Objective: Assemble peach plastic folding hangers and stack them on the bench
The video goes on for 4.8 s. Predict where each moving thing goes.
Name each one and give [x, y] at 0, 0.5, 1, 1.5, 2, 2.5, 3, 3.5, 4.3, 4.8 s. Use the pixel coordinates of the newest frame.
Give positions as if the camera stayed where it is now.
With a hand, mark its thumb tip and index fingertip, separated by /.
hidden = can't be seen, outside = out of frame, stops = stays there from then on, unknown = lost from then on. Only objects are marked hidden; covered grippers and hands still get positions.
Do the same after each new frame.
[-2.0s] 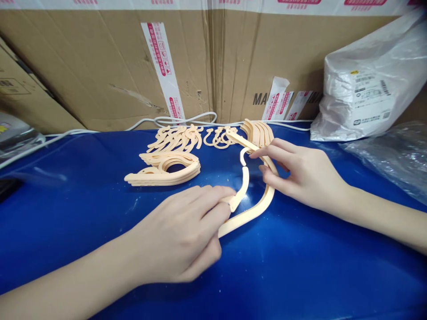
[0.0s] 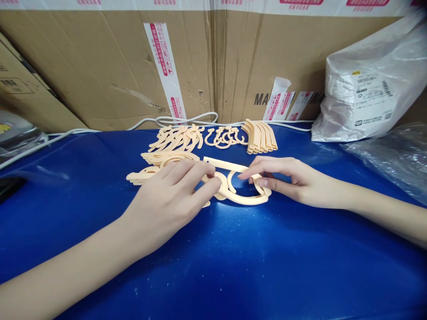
peach folding hanger: [235, 183] [225, 191] [223, 197] [224, 198] [225, 197] [223, 192] [233, 195] [230, 186] [229, 183] [230, 182]
small peach hanger end piece: hidden hidden hidden hidden [290, 210] [290, 210] [285, 196] [267, 188] [271, 178] [273, 181]
left hand: [209, 186]/[214, 184] [216, 185]/[206, 177] [215, 183]/[219, 174] [221, 182]/[218, 181] [218, 179]/[224, 180] [214, 174]/[213, 181] [253, 219]/[242, 202] [250, 202]/[236, 204] [247, 196]/[233, 200] [248, 194]/[237, 199]
right hand: [257, 184]/[239, 181] [250, 219]/[227, 197] [236, 207]/[220, 160] [232, 201]/[212, 154] [274, 174]/[256, 155] [270, 207]/[264, 208] [269, 194]/[274, 195] [267, 191]/[269, 194] [271, 180]/[275, 185] [264, 184]/[263, 190]

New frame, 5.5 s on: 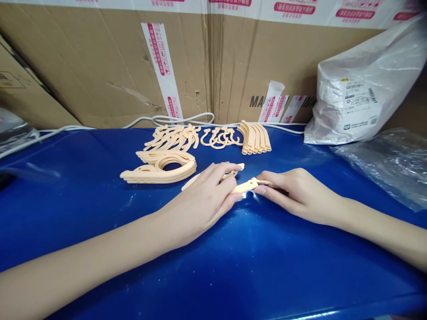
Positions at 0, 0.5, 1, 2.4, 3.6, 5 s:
peach folding hanger: [228, 181] [230, 183] [229, 185] [237, 190] [232, 208] [255, 200]
small peach hanger end piece: [268, 183] [263, 186] [261, 189] [268, 200] [253, 199] [273, 176]
left hand: [240, 195]/[240, 193] [243, 197]/[240, 197] [241, 197]/[238, 197] [243, 199]/[240, 211] [227, 191]/[229, 184] [224, 200]/[239, 188]
right hand: [256, 190]/[258, 195] [259, 193]/[266, 192] [259, 191]/[265, 190] [259, 205]/[266, 195] [261, 237]/[272, 223] [273, 175]/[265, 172]

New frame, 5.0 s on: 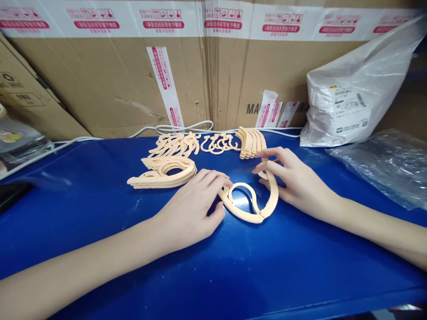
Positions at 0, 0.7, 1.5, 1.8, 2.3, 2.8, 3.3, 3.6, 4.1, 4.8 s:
peach folding hanger: [248, 200] [249, 198] [243, 206] [239, 189] [238, 193] [229, 186] [166, 165] stops
small peach hanger end piece: [264, 179] [258, 172] [233, 193] [227, 179] hidden hidden hidden hidden hidden hidden
left hand: [220, 201]/[233, 190] [222, 197]/[234, 187] [233, 222]/[242, 188] [229, 204]/[235, 172] [236, 218]/[237, 169] [228, 203]/[231, 162] [167, 172]/[173, 149] [169, 172]/[175, 154] [169, 178]/[174, 153] [170, 182]/[174, 154]
right hand: [264, 178]/[257, 175] [267, 181]/[253, 172] [262, 196]/[243, 186] [262, 181]/[266, 191] [261, 184]/[275, 198] [261, 185]/[260, 202] [257, 197]/[245, 180] [256, 201]/[243, 181] unknown

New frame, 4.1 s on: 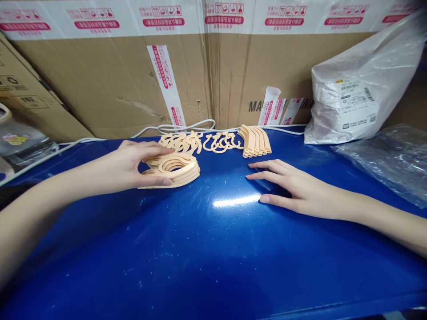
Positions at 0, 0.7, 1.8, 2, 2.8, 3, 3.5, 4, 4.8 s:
left hand: [172, 178]/[177, 153] [173, 182]/[176, 153] [150, 191]/[158, 148] [145, 190]/[156, 147] [148, 185]/[155, 149] [146, 180]/[153, 149] [145, 166]/[153, 154] [150, 163]/[154, 152] [149, 162]/[153, 153]

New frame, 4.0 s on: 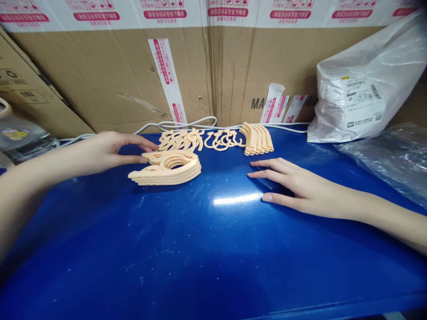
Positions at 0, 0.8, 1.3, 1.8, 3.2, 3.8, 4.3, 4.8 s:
left hand: [152, 159]/[155, 148] [151, 158]/[154, 149] [146, 157]/[152, 140] [145, 174]/[150, 141] [234, 205]/[241, 187] [231, 205]/[239, 188] unknown

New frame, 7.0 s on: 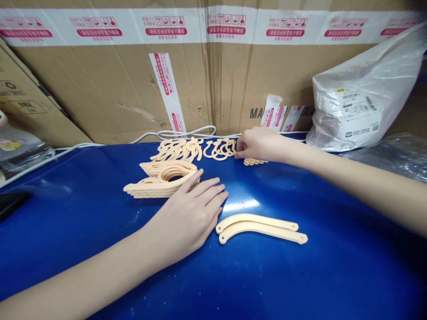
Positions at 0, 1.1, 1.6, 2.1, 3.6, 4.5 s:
peach hanger hook: [234, 149] [226, 156] [231, 187] [229, 190] [223, 191] [223, 191]
small peach hanger end piece: hidden [161, 153] [161, 153] [162, 152] [226, 157] [258, 183]
left hand: [220, 208]/[229, 195] [206, 206]/[226, 195] [167, 140]/[155, 143] [168, 155]/[156, 159] [204, 138]/[199, 151] [169, 155]/[154, 161]
right hand: [236, 155]/[240, 153] [227, 164]/[230, 164] [239, 196]/[243, 200] [235, 203]/[238, 204] [244, 142]/[242, 144] [272, 175]/[271, 176]

